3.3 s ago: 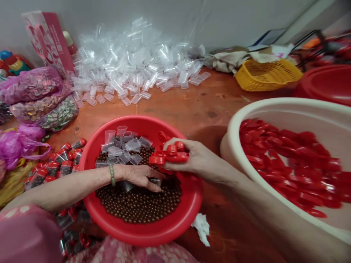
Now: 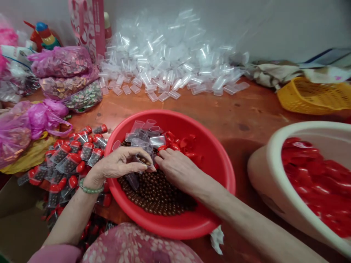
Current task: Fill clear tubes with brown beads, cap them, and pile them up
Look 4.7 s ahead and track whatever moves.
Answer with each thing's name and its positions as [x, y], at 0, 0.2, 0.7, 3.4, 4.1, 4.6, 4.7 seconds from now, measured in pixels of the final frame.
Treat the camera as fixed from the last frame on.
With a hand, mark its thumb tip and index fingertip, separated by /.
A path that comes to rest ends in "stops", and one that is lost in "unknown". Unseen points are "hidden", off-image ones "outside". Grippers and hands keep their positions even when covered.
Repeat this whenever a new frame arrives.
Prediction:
clear plastic tube: [144, 161] [141, 165] [144, 170] [140, 172] [144, 172] [143, 167] [142, 166]
red oval cap: [161, 152] [160, 159] [160, 160] [173, 170] [161, 172] [159, 166] [159, 163]
left hand: [151, 168]/[154, 167] [150, 169]/[152, 167] [160, 178]/[156, 166] [152, 171]/[154, 165] [155, 178]/[158, 166] [155, 177]/[156, 166] [153, 175]/[154, 163]
right hand: [162, 164]/[157, 167] [170, 164]/[164, 167] [176, 168]/[180, 161] [173, 179]/[175, 165] [162, 173]/[161, 166] [157, 172]/[152, 156] [153, 170]/[155, 156]

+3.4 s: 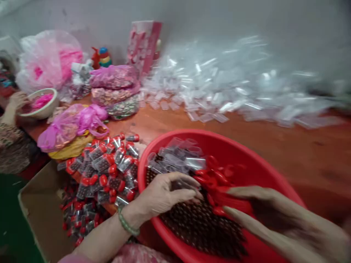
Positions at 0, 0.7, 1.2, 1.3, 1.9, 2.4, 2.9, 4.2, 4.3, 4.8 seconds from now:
clear plastic tube: [184, 186] [189, 188] [188, 183] [187, 181] [188, 184] [188, 188] [183, 189] [182, 195] [184, 195] [193, 203]
red oval cap: [225, 197] [214, 194] [209, 187] [208, 184] [233, 179] [204, 181] [192, 179] [187, 182] [189, 181] [193, 189]
left hand: [203, 189]/[201, 184] [204, 198]/[207, 186] [206, 196]/[204, 186] [203, 193]/[201, 182] [202, 194]/[203, 184] [210, 201]/[207, 196] [213, 207]/[216, 197] [176, 165]/[204, 197] [176, 165]/[203, 192] [183, 176]/[193, 190]
right hand: [225, 207]/[227, 192] [216, 195]/[214, 188] [204, 193]/[200, 174] [199, 189]/[203, 175] [227, 183]/[231, 165] [205, 188]/[202, 175] [197, 189]/[186, 174] [177, 198]/[180, 171] [176, 197]/[183, 170] [184, 203]/[186, 178]

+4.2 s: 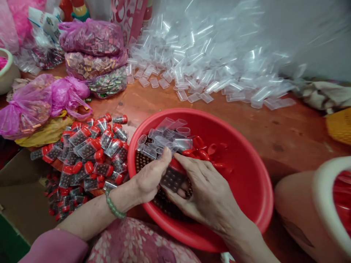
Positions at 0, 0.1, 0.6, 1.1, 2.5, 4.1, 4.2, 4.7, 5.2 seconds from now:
clear plastic tube: [172, 179] [174, 178] [184, 186] hidden hidden hidden hidden hidden hidden
red oval cap: [178, 165] [180, 164] [184, 172] hidden hidden hidden hidden hidden hidden
clear plastic tube: hidden hidden hidden hidden hidden [219, 215] [216, 214] [176, 204] [169, 188]
left hand: [166, 148]/[193, 179] [166, 148]/[192, 173] [173, 159]/[183, 173] unknown
right hand: [167, 182]/[173, 155] [167, 181]/[176, 154] [174, 187]/[179, 163] [174, 192]/[188, 154] [181, 179]/[172, 175] [214, 207]/[225, 205] [218, 214]/[226, 211] [189, 216]/[185, 215] [162, 195]/[157, 188]

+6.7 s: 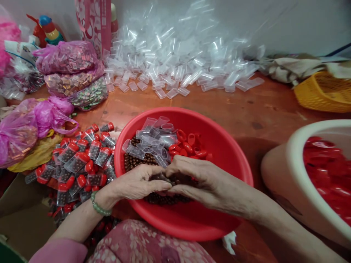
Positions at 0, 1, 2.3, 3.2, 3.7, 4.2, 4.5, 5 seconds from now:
clear plastic tube: [163, 179] [153, 168] [158, 171] [146, 161] [147, 162] [150, 164] [153, 168] [152, 168]
red oval cap: hidden [187, 165] [181, 167] [167, 167] [162, 167] [164, 169] [169, 159] [167, 163]
left hand: [175, 188]/[177, 190] [168, 181]/[172, 175] [171, 183]/[171, 177] [164, 167]/[156, 163] [168, 167]/[157, 165] [167, 168]/[159, 166] [173, 179]/[163, 175] [169, 178]/[159, 174]
right hand: [170, 186]/[169, 185] [191, 169]/[187, 171] [207, 161]/[198, 155] [181, 165]/[176, 153] [167, 173]/[160, 168] [169, 173]/[161, 168] [175, 164]/[168, 156] [173, 167]/[163, 161]

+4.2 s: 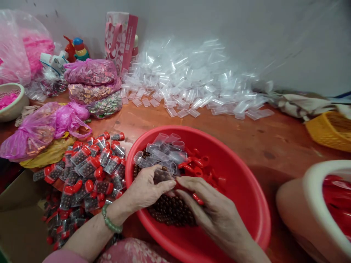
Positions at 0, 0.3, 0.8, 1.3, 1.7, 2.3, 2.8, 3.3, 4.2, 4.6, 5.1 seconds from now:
clear plastic tube: [164, 177] [168, 182] [167, 181] [166, 179] [164, 180] [165, 180] [167, 181] [163, 180] [162, 177] [163, 189] [147, 204]
red oval cap: [179, 184] [187, 174] [186, 178] [187, 178] [178, 175] [195, 174] [177, 173] [167, 172] [165, 168] [158, 174] [150, 183]
left hand: [183, 184]/[172, 181] [191, 196]/[178, 191] [185, 194]/[173, 189] [183, 191]/[174, 188] [183, 191]/[174, 186] [181, 191]/[181, 188] [188, 193]/[185, 189] [188, 194]/[180, 191] [176, 179]/[166, 191] [164, 160]/[167, 176] [134, 167]/[142, 195]
right hand: [183, 189]/[176, 183] [192, 181]/[186, 172] [190, 184]/[181, 175] [191, 185]/[183, 177] [189, 184]/[181, 174] [199, 180]/[199, 169] [183, 177]/[181, 167] [173, 178]/[170, 171] [155, 181]/[158, 157] [148, 190]/[150, 168] [143, 200]/[140, 178]

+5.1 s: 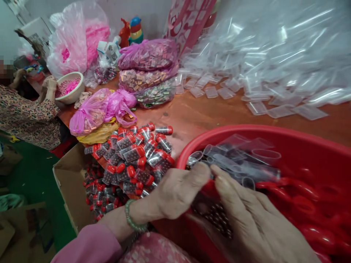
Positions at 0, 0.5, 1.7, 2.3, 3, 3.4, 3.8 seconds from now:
clear plastic tube: [211, 212] [160, 195] [160, 195] [160, 195] hidden hidden hidden
red oval cap: [211, 188] [163, 202] [163, 202] [163, 202] hidden hidden hidden
clear plastic tube: hidden hidden [232, 218] [209, 189] [250, 201] [253, 201] [243, 192]
left hand: [210, 165]/[210, 200] [121, 139]/[120, 127] [203, 159]/[210, 152] [198, 158]/[208, 151] [254, 213]/[275, 192] [254, 212]/[283, 200] [261, 214]/[273, 207]
right hand: [204, 205]/[221, 180] [285, 197]/[267, 187] [241, 224]/[232, 219] [201, 195]/[199, 182] [248, 214]/[237, 197] [253, 211]/[247, 206] [282, 232]/[273, 212]

